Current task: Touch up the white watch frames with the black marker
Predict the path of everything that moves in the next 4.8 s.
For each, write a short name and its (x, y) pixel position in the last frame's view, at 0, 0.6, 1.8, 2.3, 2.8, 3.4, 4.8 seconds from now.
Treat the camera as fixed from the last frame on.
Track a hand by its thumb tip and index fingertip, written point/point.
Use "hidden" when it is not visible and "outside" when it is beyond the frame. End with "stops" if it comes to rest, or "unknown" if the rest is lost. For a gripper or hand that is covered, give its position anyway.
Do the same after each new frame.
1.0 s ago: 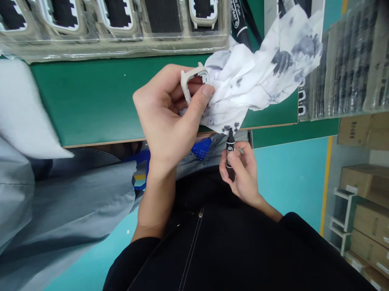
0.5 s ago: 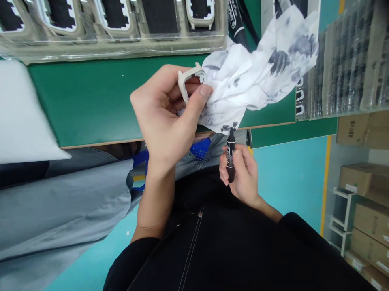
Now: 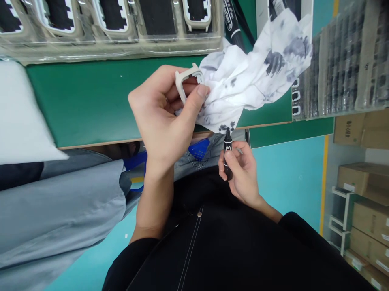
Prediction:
black marker: (228, 154) (220, 149) (219, 155) (300, 138) (332, 148) (289, 123) (341, 106)
left hand: (227, 96)/(207, 87) (221, 90)/(206, 87) (217, 89)/(204, 84) (220, 89)/(204, 85) (220, 89)/(207, 84) (223, 87)/(206, 84) (211, 79)/(202, 75)
right hand: (225, 149)/(229, 150) (217, 156)/(217, 150) (209, 162)/(219, 158) (287, 155)/(302, 150) (278, 140)/(289, 120) (251, 130)/(256, 119) (301, 100)/(310, 75)

